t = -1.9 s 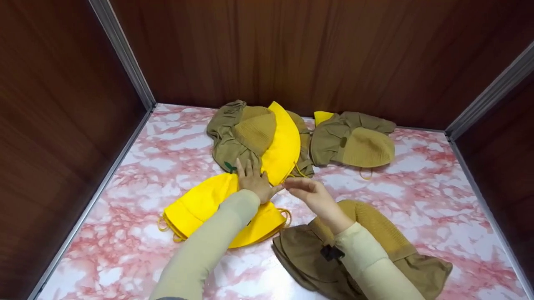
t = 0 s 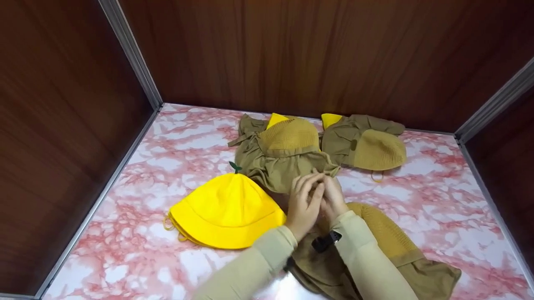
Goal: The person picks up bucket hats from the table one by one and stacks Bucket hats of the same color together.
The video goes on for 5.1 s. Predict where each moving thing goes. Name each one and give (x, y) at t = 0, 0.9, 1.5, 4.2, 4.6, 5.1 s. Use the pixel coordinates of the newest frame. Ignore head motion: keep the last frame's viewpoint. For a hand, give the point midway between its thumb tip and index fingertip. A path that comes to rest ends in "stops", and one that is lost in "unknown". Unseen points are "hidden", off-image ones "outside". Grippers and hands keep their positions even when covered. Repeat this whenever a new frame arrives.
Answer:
olive ruffled hat with knit crown: (285, 154) (302, 156) (315, 152) (358, 206) (367, 226) (369, 244)
left hand: (326, 178) (269, 151) (295, 152) (306, 177) (323, 203) (323, 221)
right hand: (318, 168) (337, 161) (364, 167) unknown

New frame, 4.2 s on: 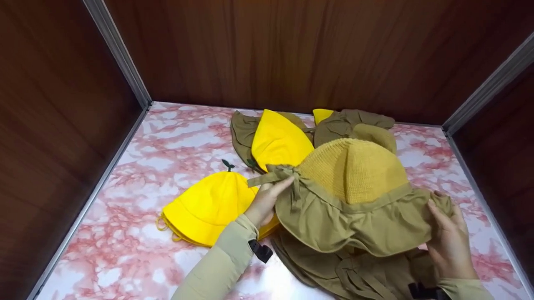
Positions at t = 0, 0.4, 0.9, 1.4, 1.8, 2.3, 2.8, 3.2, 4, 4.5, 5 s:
olive ruffled hat with knit crown: (352, 200) (361, 219) (364, 238) (362, 243) (359, 244) (357, 247) stops
left hand: (300, 173) (317, 198) (318, 216) (310, 216) (288, 201) (311, 192) (343, 221) unknown

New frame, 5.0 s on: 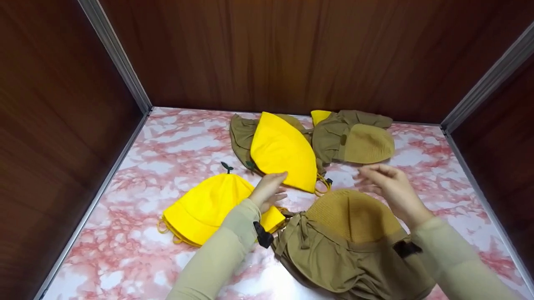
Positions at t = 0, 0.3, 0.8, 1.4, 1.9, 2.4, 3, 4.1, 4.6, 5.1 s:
yellow bucket hat with sprout: (283, 152) (283, 152) (283, 151) (284, 149) (284, 151) (286, 154) (285, 159) (303, 166) (307, 154) (307, 153)
left hand: (290, 172) (280, 167) (283, 170) (284, 163) (281, 162) (284, 159) (285, 160) (284, 174) (270, 160) (273, 158)
right hand: (361, 168) (350, 156) (333, 161) (332, 164) (320, 165) (315, 167) (309, 169) (339, 149) (344, 151) (339, 162)

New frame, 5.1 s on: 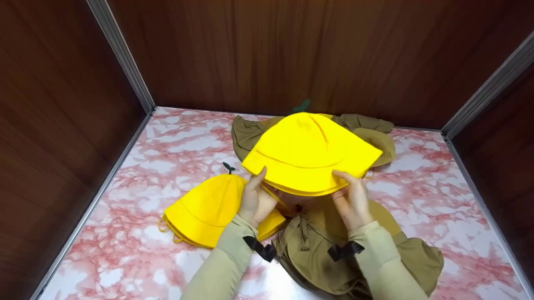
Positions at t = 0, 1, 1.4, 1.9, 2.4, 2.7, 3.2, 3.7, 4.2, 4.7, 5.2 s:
yellow bucket hat with sprout: (309, 155) (284, 160) (287, 165) (289, 165) (284, 170) (268, 173) (244, 189) (227, 202) (223, 208) (225, 211) (227, 211)
left hand: (275, 159) (276, 167) (275, 169) (269, 170) (246, 164) (224, 160) (197, 174) (187, 187) (185, 196) stops
right hand: (340, 164) (339, 180) (347, 167) (338, 169) (333, 171) (323, 174) (300, 189) (281, 199) (276, 204) (276, 207) (276, 209)

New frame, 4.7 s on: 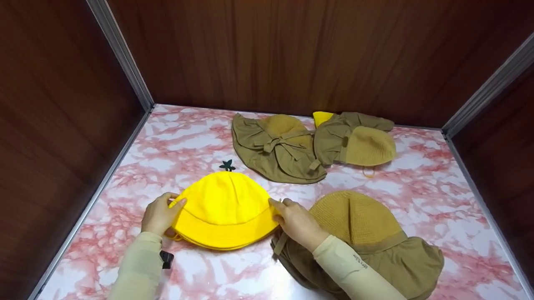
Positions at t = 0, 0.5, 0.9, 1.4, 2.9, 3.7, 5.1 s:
olive hat with bow and knit crown: (278, 148) (278, 148) (278, 148) (278, 148) (281, 148) (282, 157) (294, 157)
left hand: (187, 196) (188, 195) (189, 190) (212, 178) (261, 174) (272, 169) (300, 171)
right hand: (276, 205) (276, 207) (283, 203) (316, 163) (322, 167) (331, 156) (330, 166)

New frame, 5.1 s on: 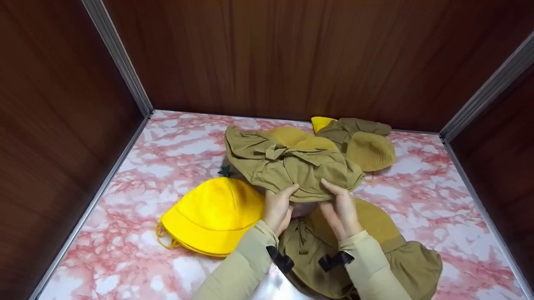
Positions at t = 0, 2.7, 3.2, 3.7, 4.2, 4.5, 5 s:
olive hat with bow and knit crown: (292, 163) (358, 212) (363, 236) (370, 245) (363, 246) (361, 246) (357, 246)
left hand: (298, 177) (285, 173) (294, 194) (294, 215) (292, 223) (295, 213) (356, 235)

